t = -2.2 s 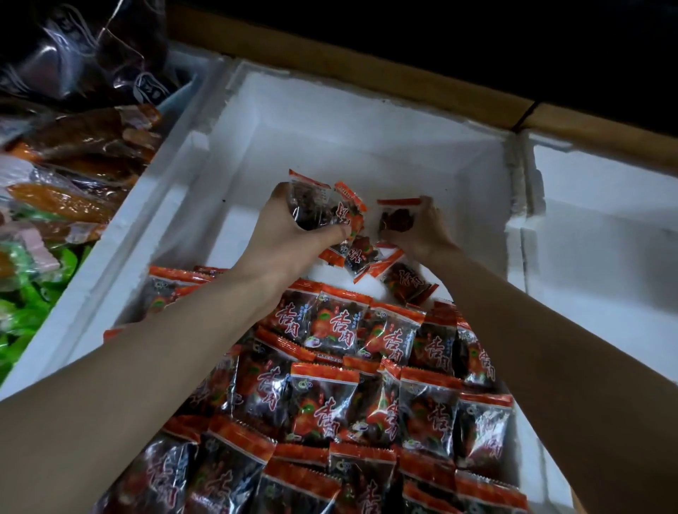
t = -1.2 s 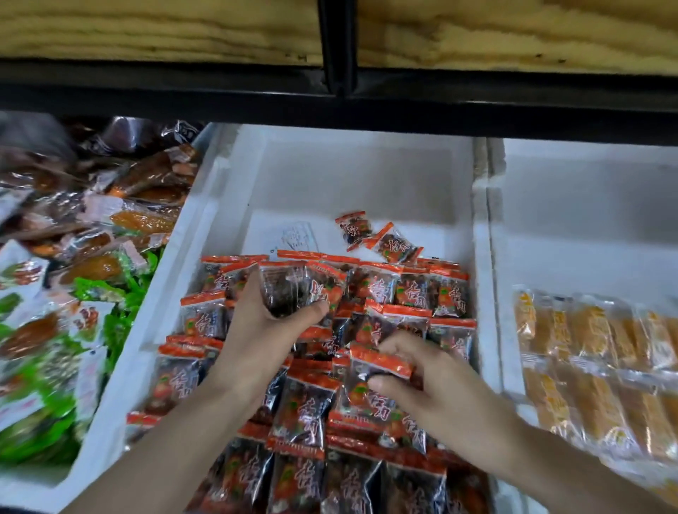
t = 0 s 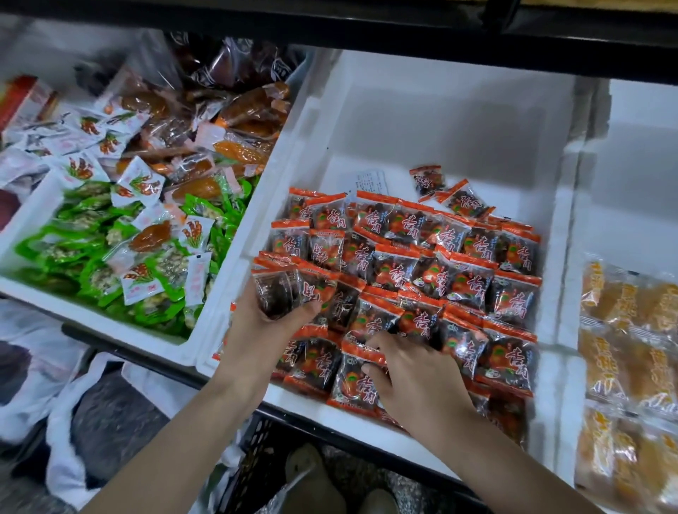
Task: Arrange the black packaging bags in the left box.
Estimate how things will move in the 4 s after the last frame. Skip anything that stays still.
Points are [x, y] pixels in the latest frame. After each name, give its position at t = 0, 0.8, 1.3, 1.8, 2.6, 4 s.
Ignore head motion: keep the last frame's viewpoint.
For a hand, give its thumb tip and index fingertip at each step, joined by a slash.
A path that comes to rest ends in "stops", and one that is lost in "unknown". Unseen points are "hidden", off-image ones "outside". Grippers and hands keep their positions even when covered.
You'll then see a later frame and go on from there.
black snack packet with red edges: [288, 291] [335, 372] [379, 349] [369, 330] [428, 372] [422, 340]
black snack packet with red edges: [358, 379] [421, 357] [444, 328] [442, 301] [505, 418] hidden
left hand: [324, 302]/[301, 269] [337, 327]/[362, 355] [375, 340]/[374, 346] [365, 319]/[360, 309] [437, 370]/[433, 347] [414, 368]/[408, 350]
right hand: [358, 366]/[363, 341] [408, 354]/[417, 325] [432, 335]/[436, 323] [424, 314]/[442, 287] [513, 425]/[514, 365] [411, 366]/[425, 307]

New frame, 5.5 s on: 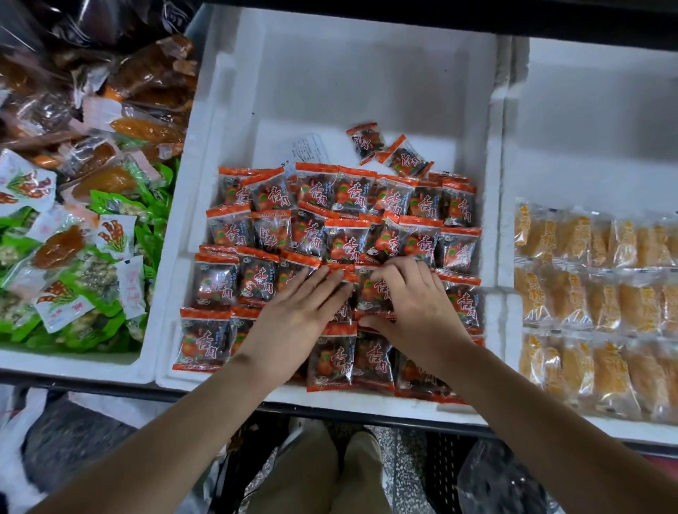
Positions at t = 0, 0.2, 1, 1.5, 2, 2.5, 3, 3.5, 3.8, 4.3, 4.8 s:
black snack packet with red edges: [366, 141] [366, 141] [371, 139] [371, 114] [339, 181] [373, 212] [357, 215] [370, 214] [359, 213] [385, 222] [395, 264]
black snack packet with red edges: [405, 159] [405, 159] [400, 156] [427, 120] [430, 210] [445, 245] [451, 208] [423, 194] [422, 197] stops
left hand: [296, 324]/[339, 283] [306, 323]/[332, 283] [377, 145]/[373, 117] [390, 116]/[370, 99] [348, 166]/[348, 151] [399, 218]/[386, 210] [384, 215]/[376, 211] [390, 216]/[386, 210] [387, 217]/[381, 211] [380, 195]/[379, 190] [410, 290]/[395, 258]
right hand: [359, 317]/[369, 276] [357, 320]/[375, 292] [396, 169]/[413, 139] [420, 115]/[434, 113] [426, 210]/[435, 181] [427, 233]/[427, 208] [442, 193]/[449, 188] [420, 179]/[417, 169] [429, 174]/[424, 152] [371, 240]/[376, 201] [403, 259]/[396, 242]

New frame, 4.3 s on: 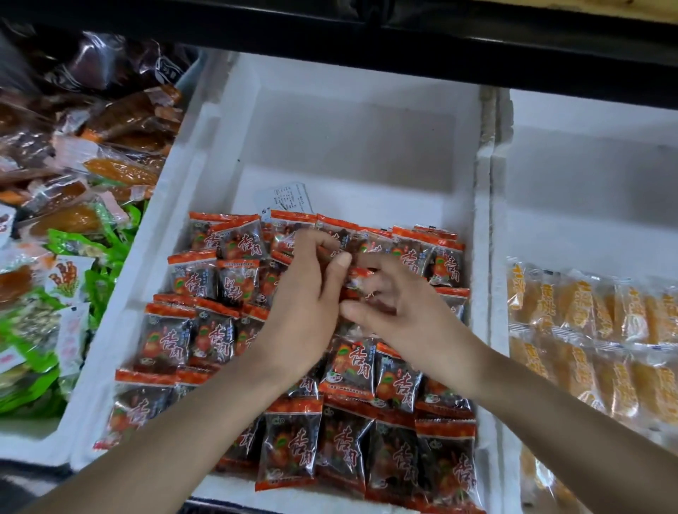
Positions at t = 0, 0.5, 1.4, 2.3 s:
black snack packet with red edges: [354, 282] [363, 333] [385, 482] [387, 461]
left hand: [348, 252]/[348, 247] [378, 367]/[362, 327] [350, 482]/[359, 475] outside/[296, 450]
right hand: [335, 303]/[342, 259] [374, 326]/[365, 306] outside/[410, 482] outside/[384, 439]

